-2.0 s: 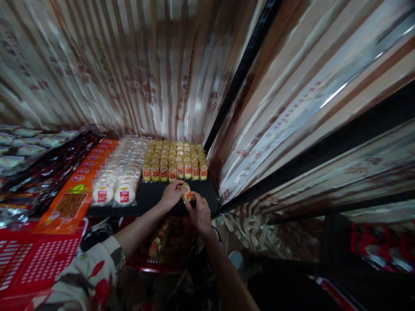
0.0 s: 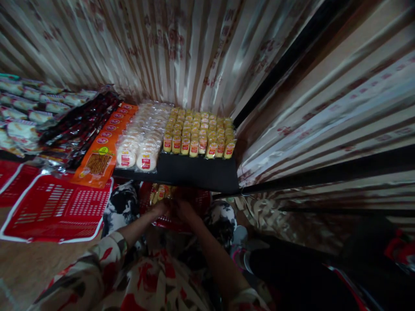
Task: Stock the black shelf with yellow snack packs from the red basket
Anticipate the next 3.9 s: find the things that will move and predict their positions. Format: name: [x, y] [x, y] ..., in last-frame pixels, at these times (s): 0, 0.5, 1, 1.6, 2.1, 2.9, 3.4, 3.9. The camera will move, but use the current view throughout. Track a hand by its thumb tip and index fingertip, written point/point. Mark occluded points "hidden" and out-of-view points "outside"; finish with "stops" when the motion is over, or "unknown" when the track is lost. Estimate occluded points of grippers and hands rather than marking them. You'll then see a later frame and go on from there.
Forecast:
yellow snack pack with red label: hidden hidden hidden [176, 198] [188, 185] [207, 152] stops

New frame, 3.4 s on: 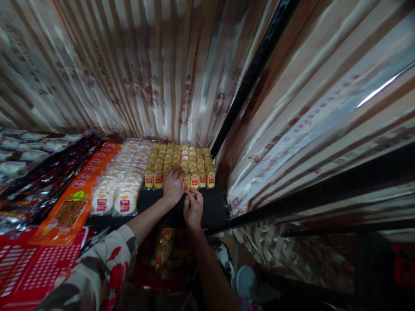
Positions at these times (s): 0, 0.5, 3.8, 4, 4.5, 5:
yellow snack pack with red label: hidden hidden [149, 242] [150, 226] [149, 189] [147, 184]
left hand: [183, 181]/[187, 175] [184, 182]/[187, 178] [143, 252]/[143, 241] [139, 238]/[141, 225] [145, 207]/[147, 195] [148, 200]/[151, 191]
right hand: [189, 198]/[185, 191] [187, 199]/[185, 187] [150, 254]/[151, 244] [150, 234]/[153, 226] [149, 194]/[152, 190] [151, 194]/[150, 186]

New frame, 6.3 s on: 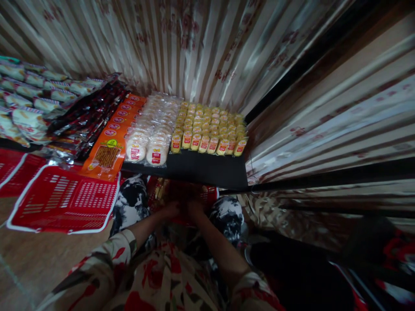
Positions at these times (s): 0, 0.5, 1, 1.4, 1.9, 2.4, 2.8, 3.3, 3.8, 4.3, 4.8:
yellow snack pack with red label: hidden hidden hidden [185, 196] [186, 195] [189, 191] [189, 191] [190, 179] [188, 175] [191, 165] [190, 151]
left hand: [179, 211]/[183, 212] [177, 207]/[182, 207] [177, 206]/[182, 205] [182, 210]/[186, 203] [182, 207]/[181, 198] [177, 203]/[183, 192] [182, 202]/[188, 194] [187, 190]/[187, 186] [185, 180]/[182, 182] [190, 160]/[187, 161] [188, 158]/[190, 151]

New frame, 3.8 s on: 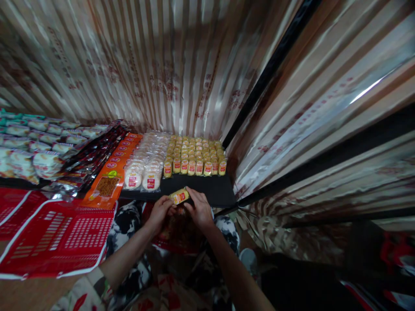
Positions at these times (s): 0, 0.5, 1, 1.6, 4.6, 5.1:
yellow snack pack with red label: [180, 197] [183, 187] [181, 174] [178, 171] stops
left hand: [175, 200]/[174, 202] [179, 182]/[177, 183] [178, 181]/[180, 175] [177, 181]/[180, 174] [169, 216]/[167, 215] [168, 219]/[166, 214]
right hand: [187, 203]/[186, 187] [181, 193]/[182, 183] [179, 180]/[182, 171] [180, 180]/[180, 172] [167, 215]/[167, 214] [173, 222]/[173, 214]

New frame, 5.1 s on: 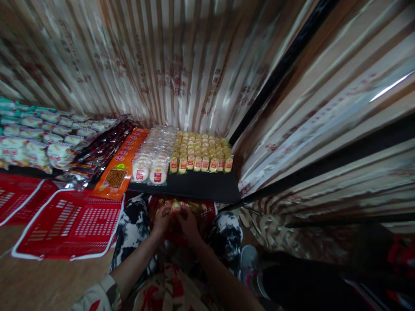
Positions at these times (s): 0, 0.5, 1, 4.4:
yellow snack pack with red label: [175, 208] [182, 195] [192, 178] [191, 167]
left hand: [174, 212]/[172, 207] [177, 202]/[178, 194] [188, 188]/[189, 177] [173, 209]/[176, 206]
right hand: [178, 215]/[179, 208] [185, 201]/[186, 193] [196, 181]/[197, 174] [179, 209]/[177, 207]

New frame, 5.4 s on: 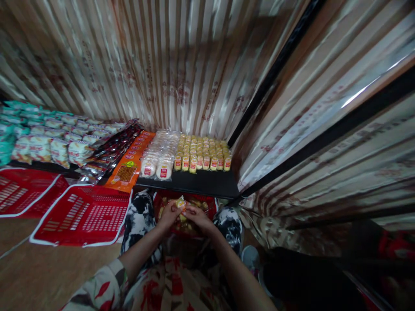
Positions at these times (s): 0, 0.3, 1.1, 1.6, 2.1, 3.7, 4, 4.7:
yellow snack pack with red label: [180, 205] [180, 209] [198, 186] [204, 167] stops
left hand: [184, 207]/[180, 204] [179, 212]/[178, 207] [191, 189]/[190, 183] [202, 177]/[204, 171] [200, 176]/[203, 171] unknown
right hand: [183, 214]/[181, 210] [181, 219]/[178, 214] [198, 189]/[196, 186] [205, 169]/[207, 168] [204, 169]/[204, 171] [162, 219]/[161, 219] [169, 215]/[167, 217] [185, 211]/[183, 204]

